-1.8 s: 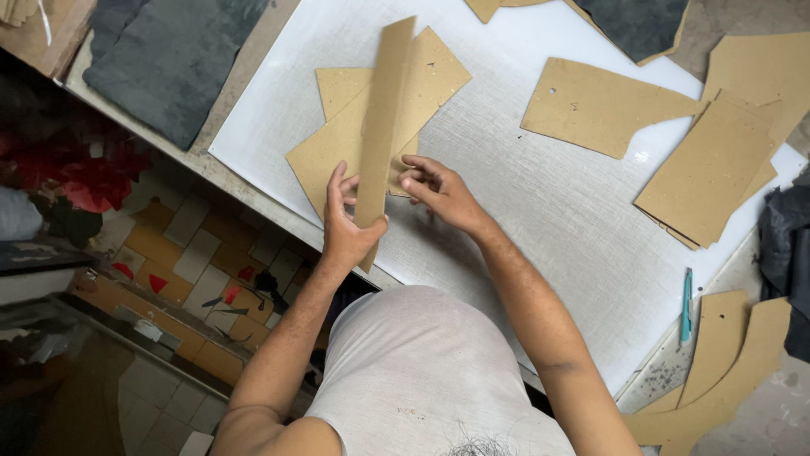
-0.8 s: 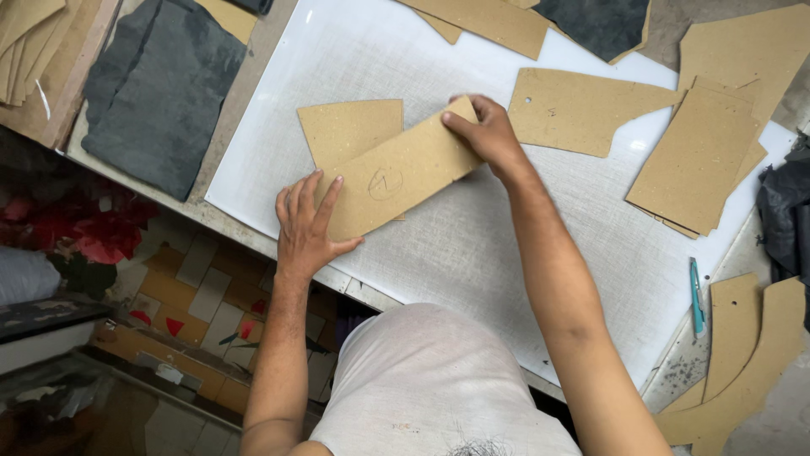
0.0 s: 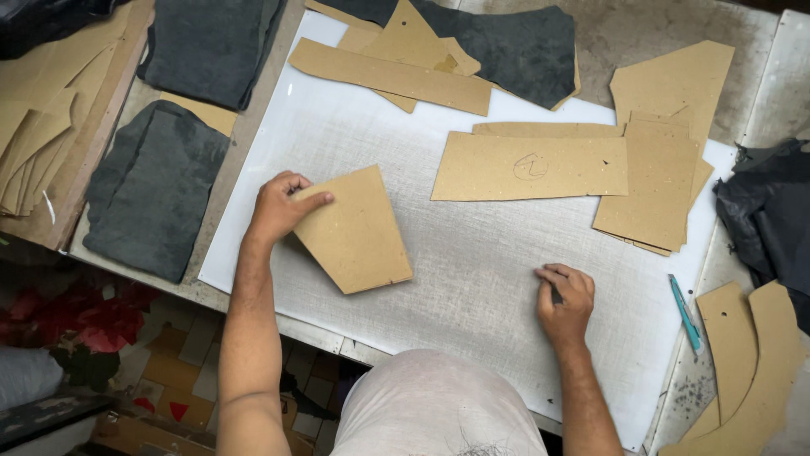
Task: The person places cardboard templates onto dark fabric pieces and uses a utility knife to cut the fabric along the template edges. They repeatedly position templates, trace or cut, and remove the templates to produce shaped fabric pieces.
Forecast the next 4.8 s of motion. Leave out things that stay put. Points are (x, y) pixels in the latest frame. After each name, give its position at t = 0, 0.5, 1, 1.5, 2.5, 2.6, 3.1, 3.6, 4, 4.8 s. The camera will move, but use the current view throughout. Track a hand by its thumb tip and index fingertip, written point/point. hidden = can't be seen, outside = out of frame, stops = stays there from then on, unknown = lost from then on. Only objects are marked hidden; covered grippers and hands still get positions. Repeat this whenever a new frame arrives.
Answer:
trapezoid cardboard template: (357, 231) (392, 93) stops
teal utility knife: (685, 313) (685, 313) (664, 315) (704, 332) (748, 273) (708, 260) (545, 318) (526, 311) (502, 277) (631, 387)
ragged tapered dark fabric piece: hidden (734, 216) (734, 216) (734, 216) (723, 237) (679, 235) (500, 268) (428, 248) (420, 252) (388, 275)
left hand: (331, 196)/(313, 191) (371, 150)/(360, 109) (458, 197)/(462, 174) (451, 195)/(451, 164) (464, 199)/(465, 171) (469, 203)/(466, 175) (441, 268)/(447, 254) (378, 257)/(367, 220) (371, 255)/(370, 231) (403, 309)/(393, 267)
right hand: (551, 272)/(545, 262) (548, 302)/(547, 291) (648, 327)/(664, 315) (675, 339)/(694, 324) (699, 255)/(715, 261) (659, 255)/(669, 246) (514, 301)/(543, 279) (516, 298)/(519, 285) (478, 276)/(489, 281) (601, 372)/(636, 375)

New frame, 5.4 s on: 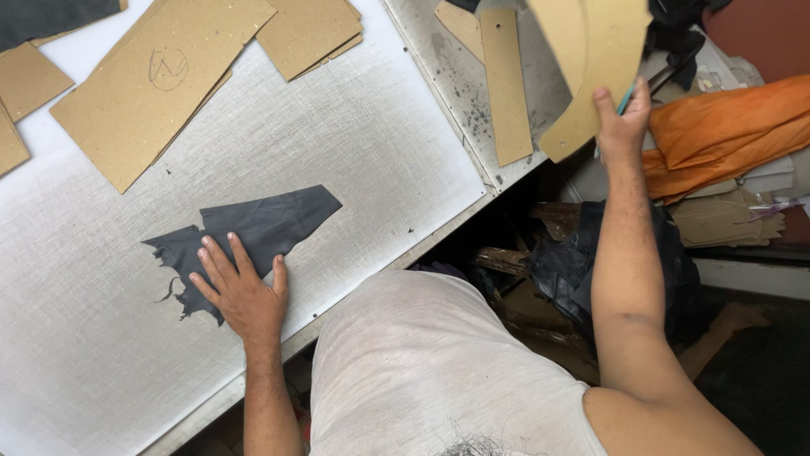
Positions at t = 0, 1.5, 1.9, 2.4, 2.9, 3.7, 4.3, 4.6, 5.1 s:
teal utility knife: (624, 104) (512, 65) (534, 66) (428, 162) (320, 217) (321, 249) (212, 320) (165, 289) (205, 306)
curved cardboard templates: (595, 57) (461, 98) (422, 146) stops
small cardboard template with hole: (461, 28) (461, 28) (478, 67) (307, 184) (202, 336) (150, 384) outside stops
left hand: (278, 260)/(229, 240) (281, 260)/(236, 239) (269, 269)/(233, 251) (234, 346)/(211, 339) (242, 324)/(228, 316) (241, 323)/(232, 313) (307, 310)/(271, 298) (311, 309)/(276, 298) (315, 311)/(280, 295)
right hand: (593, 86)/(605, 78) (496, 79)/(520, 65) (513, 75)/(518, 68) (401, 160)/(400, 146) (304, 242)/(300, 214) (306, 259)/(300, 247) (235, 314)/(208, 314) (218, 322)/(207, 344) (223, 298)/(199, 306)

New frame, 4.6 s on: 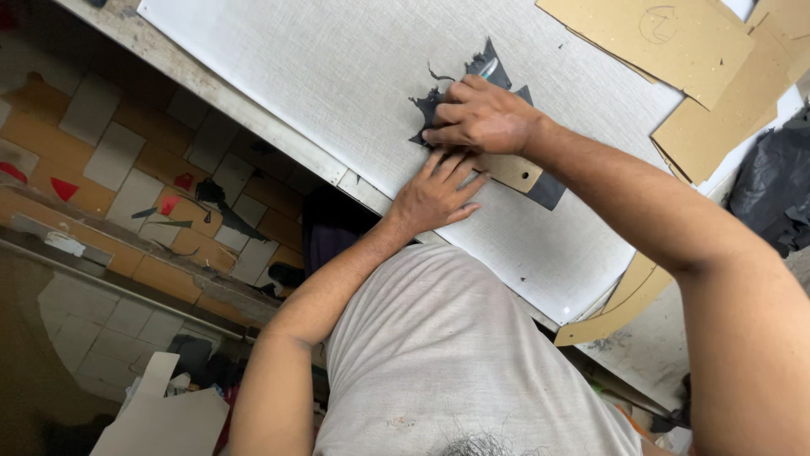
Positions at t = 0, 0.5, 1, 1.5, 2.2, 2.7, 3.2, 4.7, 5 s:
teal utility knife: (487, 70) (463, 112) (567, 188) (533, 210) (610, 262) (635, 269) (718, 180) (535, 214) (521, 181)
ragged tapered dark fabric piece: (491, 79) (491, 79) (491, 79) (491, 79) (460, 117) (375, 92) (538, 263) hidden hidden
small cardboard template with hole: (504, 167) (504, 167) (504, 167) (504, 167) (680, 289) (659, 251) (621, 245) stops
dark fabric strip: hidden hidden hidden hidden (586, 240) (605, 231) stops
wrinkled dark fabric piece: hidden hidden hidden hidden hidden hidden (781, 157) (515, 104) (469, 88)
left hand: (478, 210)/(482, 175) (479, 215)/(485, 176) (486, 206)/(490, 174) (514, 184)/(542, 169) (546, 200)/(568, 167) (390, 111)/(379, 89) (510, 232)/(523, 208) (437, 61)/(445, 49) (378, 87)/(370, 55)
right hand: (452, 133)/(428, 131) (476, 127)/(464, 107) (567, 199)/(567, 183) (526, 223)/(538, 206) (592, 251)/(608, 233) (630, 258)/(647, 259) (706, 182)/(717, 176) (514, 202)/(513, 194) (501, 174)/(502, 165)

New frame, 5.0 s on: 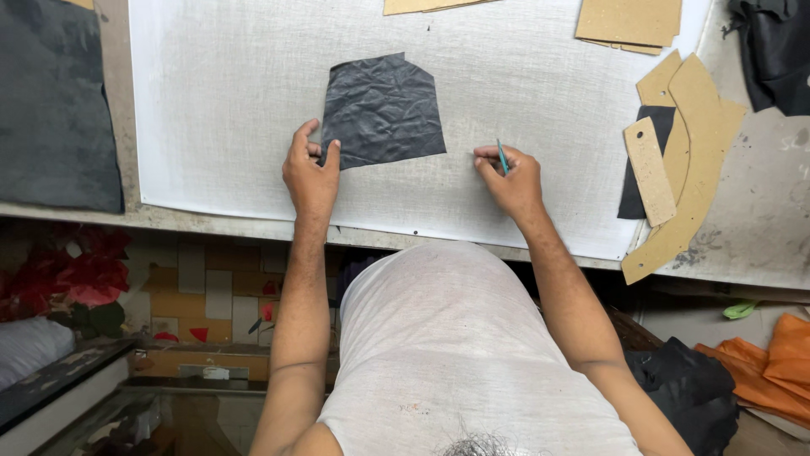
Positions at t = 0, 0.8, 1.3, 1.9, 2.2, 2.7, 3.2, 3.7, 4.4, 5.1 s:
teal utility knife: (502, 157) (469, 135) (487, 135) (544, 169) (538, 179) (644, 191) (656, 197) (417, 151) (426, 173) (292, 54)
small cardboard template with hole: (649, 171) (649, 171) (649, 171) (649, 171) (649, 171) (633, 156) (632, 158) (361, 168) (357, 166) (342, 164)
wrinkled dark fabric piece: (382, 111) (417, 130) (427, 129) (368, 117) stops
left hand: (333, 143)/(315, 124) (422, 147)/(409, 105) (450, 175)/(422, 105) (451, 103)/(424, 36) (416, 32)/outside (409, 71)/(415, 34) (375, 193)/(359, 153) (319, 192)/(314, 176) (326, 190)/(322, 173) (379, 213)/(359, 177)
right hand: (478, 160)/(478, 151) (452, 127)/(464, 135) (477, 125)/(482, 137) (533, 166)/(525, 157) (515, 176)/(513, 169) (617, 186)/(639, 174) (630, 189)/(660, 190) (407, 157)/(409, 144) (412, 173)/(415, 154) (301, 123)/(280, 129)

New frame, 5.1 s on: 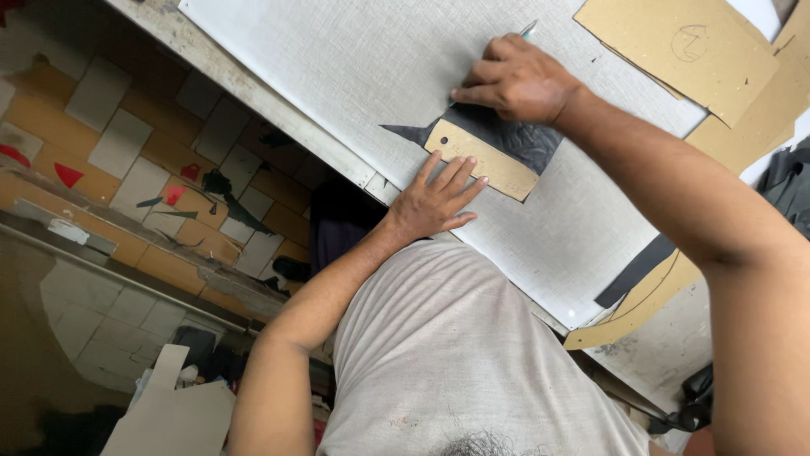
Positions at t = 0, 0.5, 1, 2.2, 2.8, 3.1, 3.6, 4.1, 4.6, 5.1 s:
teal utility knife: (525, 32) (525, 142) (524, 217) (487, 118) (594, 175) (576, 167) (649, 249) (628, 250) (606, 236) (602, 250)
small cardboard template with hole: (482, 161) (482, 161) (500, 161) (507, 160) (493, 55) (468, 29) (468, 29) (419, 24) (488, 169) (494, 214)
dark fabric strip: hidden hidden (542, 209) (542, 209) (542, 209) (542, 209) (632, 219) (611, 223) (575, 220) (563, 223)
dark fabric strip: hidden hidden hidden hidden (522, 141) (517, 147) (606, 203) (589, 204) (558, 198) (550, 201)
left hand: (475, 219)/(484, 179) (473, 218)/(482, 181) (488, 217)/(497, 176) (499, 223)/(509, 177) (491, 124)/(491, 77) (505, 111)/(512, 95) (528, 158)/(551, 129) (406, 49)/outside (500, 168)/(492, 158) (515, 221)/(507, 211)
right hand: (474, 99)/(450, 93) (528, 180)/(518, 155) (509, 219)/(537, 201) (507, 130)/(498, 110) (575, 174)/(604, 158) (555, 168)/(570, 156) (623, 235)/(629, 242) (614, 246)/(632, 247) (593, 241)/(598, 244) (584, 246)/(593, 245)

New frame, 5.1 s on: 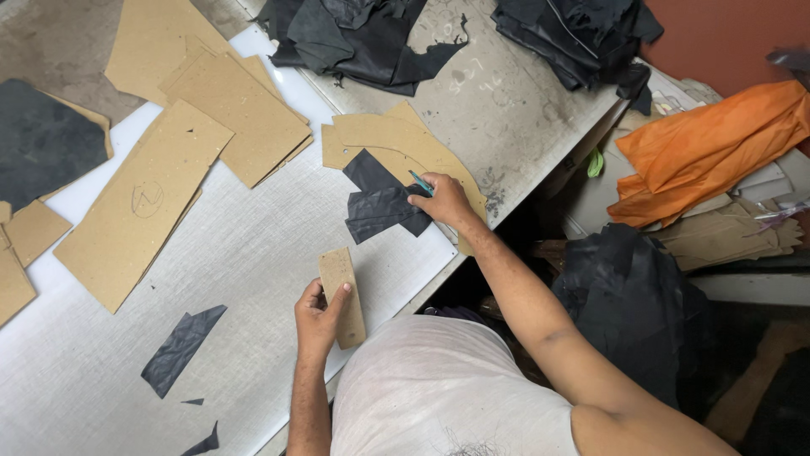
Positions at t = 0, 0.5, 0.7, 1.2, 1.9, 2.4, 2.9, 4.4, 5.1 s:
teal utility knife: (421, 182) (446, 176) (459, 172) (484, 153) outside (309, 182) (300, 204) (368, 131) (550, 65)
small cardboard template with hole: (343, 296) (397, 203) (394, 197) (453, 152) (504, 37) (504, 37) (504, 37) (504, 37) (512, 50)
dark fabric strip: (376, 179) (376, 179) (363, 143) (467, 124) (516, 23) stops
wrinkled dark fabric piece: (181, 350) (181, 350) (181, 350) (181, 350) (254, 229) (329, 285) stops
dark fabric strip: (380, 222) (423, 204) (427, 196) (437, 178) (498, 67) stops
dark fabric strip: (380, 203) (428, 196) (432, 186) (469, 129) (511, 5) stops
long ragged dark fabric piece: (319, 32) (319, 32) (319, 32) (319, 32) outside (268, 148) (275, 219) (281, 200) (283, 211)
left hand: (347, 287)/(343, 284) (401, 206)/(392, 181) (405, 207)/(398, 161) (460, 125)/(455, 122) (267, 259)/(269, 250) (305, 255)/(250, 240) (281, 250)/(269, 247) (320, 235)/(264, 213) (299, 240)/(253, 222)
right hand: (410, 203)/(415, 188) (431, 180)/(435, 165) (447, 177)/(449, 158) (458, 153)/(464, 130) outside (295, 196)/(269, 173) (297, 231)/(267, 208) (356, 135)/(366, 129) (532, 70)/(543, 60)

